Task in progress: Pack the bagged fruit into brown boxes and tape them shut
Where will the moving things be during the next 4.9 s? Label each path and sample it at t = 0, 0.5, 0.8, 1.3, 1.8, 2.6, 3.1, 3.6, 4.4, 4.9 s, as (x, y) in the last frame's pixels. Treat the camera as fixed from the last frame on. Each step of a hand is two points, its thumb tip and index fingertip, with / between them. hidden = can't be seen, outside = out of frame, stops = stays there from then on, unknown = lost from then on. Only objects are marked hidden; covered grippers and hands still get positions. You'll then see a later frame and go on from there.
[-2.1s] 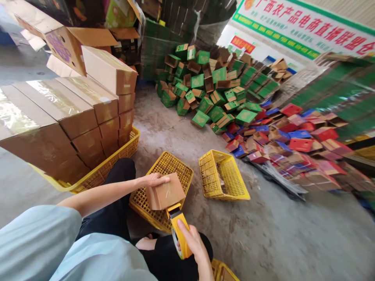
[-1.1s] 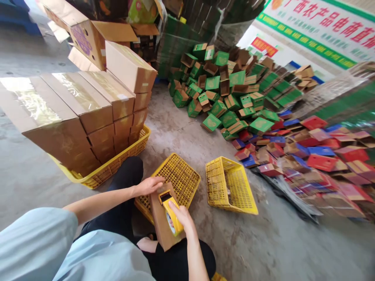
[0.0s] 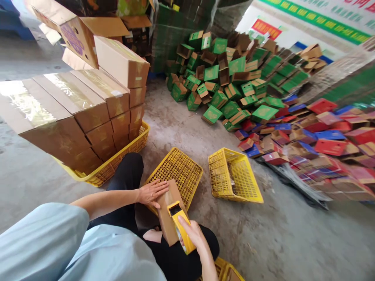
small brown cardboard box: (172, 212) (172, 211) (173, 211) (173, 211) (170, 199) (169, 189) (170, 192) stops
yellow tape dispenser: (182, 228) (183, 227) (189, 240) (187, 239) (185, 233) (182, 223) (182, 227) (186, 243) (190, 257) (186, 242)
left hand: (160, 209)/(169, 189) (162, 215)/(174, 196) (162, 215)/(174, 196) (165, 228)/(179, 211) (160, 208)/(174, 199) (161, 202)/(175, 188) (162, 215)/(177, 201) (163, 217)/(178, 202) (167, 221)/(181, 214) (170, 186)/(173, 175)
right hand: (180, 215)/(180, 229) (181, 214)/(181, 229) (186, 225)/(186, 239) (184, 223)/(185, 240) unknown

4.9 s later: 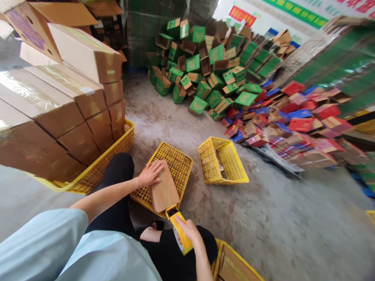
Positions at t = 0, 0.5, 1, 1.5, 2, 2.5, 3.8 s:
small brown cardboard box: (163, 187) (163, 194) (163, 198) (164, 203) (167, 204) (167, 202) (171, 203)
yellow tape dispenser: (180, 230) (186, 231) (195, 232) (187, 215) (192, 225) (196, 235) (200, 263)
left hand: (161, 180)/(162, 169) (157, 164)/(155, 169) unknown
right hand: (177, 215)/(176, 230) (183, 219)/(183, 236) (190, 220)/(195, 238) (184, 203)/(188, 218) (187, 212)/(190, 229) (193, 220)/(195, 234) (200, 248)/(199, 261)

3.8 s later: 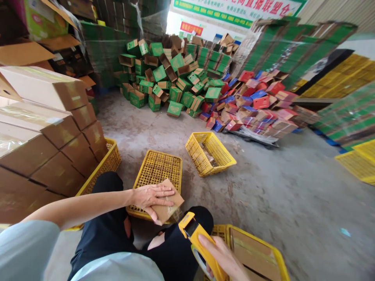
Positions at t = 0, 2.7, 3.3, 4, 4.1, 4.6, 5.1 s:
small brown cardboard box: (163, 202) (155, 211) (158, 209) (161, 207) (160, 207) (157, 202) (158, 201)
yellow tape dispenser: (202, 247) (158, 203) (168, 213) (176, 218) (175, 219) (170, 213) (177, 217)
left hand: (156, 222)/(173, 203) (145, 201)/(148, 182) (149, 221)/(155, 194) (151, 220)/(156, 194) (150, 217)/(156, 194) (151, 218)/(160, 194) (152, 215)/(160, 194)
right hand: (198, 233)/(202, 247) (154, 194)/(159, 206) (162, 203)/(167, 215) (170, 210)/(174, 220) (170, 209)/(175, 220) (165, 202)/(169, 215) (170, 207)/(174, 219)

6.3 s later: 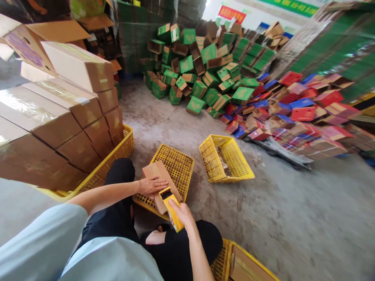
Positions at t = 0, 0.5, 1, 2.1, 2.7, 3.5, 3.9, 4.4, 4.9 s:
small brown cardboard box: (162, 187) (162, 186) (161, 186) (161, 187) (161, 188) (163, 188) (163, 192) (165, 218) (158, 218)
yellow tape dispenser: (172, 209) (175, 218) (174, 216) (178, 225) (185, 235) (181, 229) (183, 238) (181, 203) (173, 199)
left hand: (156, 198)/(167, 189) (156, 200)/(168, 188) (160, 208)/(172, 193) (163, 215)/(175, 198) (164, 216)/(175, 198) (158, 173)/(152, 167) (157, 176)/(151, 170) (161, 185)/(159, 183) (167, 213)/(173, 203)
right hand: (171, 199)/(171, 213) (173, 205)/(173, 219) (174, 204)/(172, 215) (178, 212)/(177, 227) (180, 221)/(182, 235) (180, 214)/(179, 228) (182, 220)/(182, 235) (182, 192)/(180, 205) (174, 188)/(174, 202)

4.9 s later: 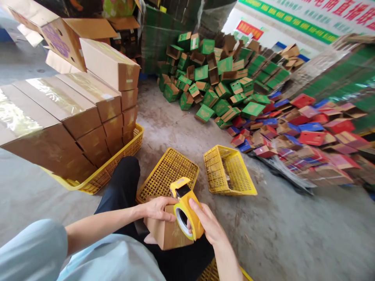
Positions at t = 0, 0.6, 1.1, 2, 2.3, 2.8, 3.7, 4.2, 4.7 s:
small brown cardboard box: (168, 225) (175, 226) (181, 217) (182, 218) (180, 219) (176, 214) (174, 201) stops
yellow tape dispenser: (187, 208) (183, 207) (205, 240) outside (220, 278) (207, 247) (197, 214) (205, 228) (206, 231)
left hand: (178, 221)/(183, 211) (182, 223)/(183, 212) (193, 236)/(196, 215) (189, 247)/(194, 213) (198, 226)/(196, 204) (195, 205)/(195, 206) (172, 201)/(180, 193) (172, 201)/(180, 193) (180, 227)/(190, 202)
right hand: (191, 198)/(187, 211) (183, 197)/(178, 204) (204, 226)/(201, 238) (220, 272)/outside (218, 266)/(218, 279) (202, 235)/(206, 249) (191, 202)/(196, 216) (200, 217)/(206, 230) (199, 217)/(205, 230)

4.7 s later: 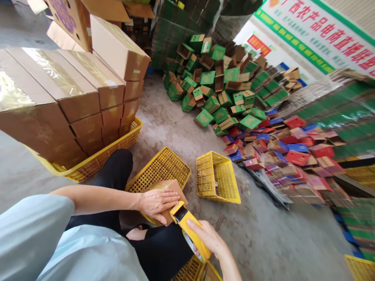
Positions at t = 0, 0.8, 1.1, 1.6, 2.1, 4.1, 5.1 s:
yellow tape dispenser: (191, 232) (193, 240) (193, 239) (191, 243) (193, 254) hidden hidden
left hand: (166, 226)/(180, 203) (163, 220)/(179, 199) (175, 213)/(183, 199) (180, 204)/(188, 195) (180, 206)/(188, 196) (181, 199)/(188, 190) (165, 199)/(172, 190)
right hand: (186, 218)/(189, 231) (190, 227)/(192, 240) (188, 226)/(191, 238) (192, 234)/(188, 242) (194, 245)/(189, 253) unknown

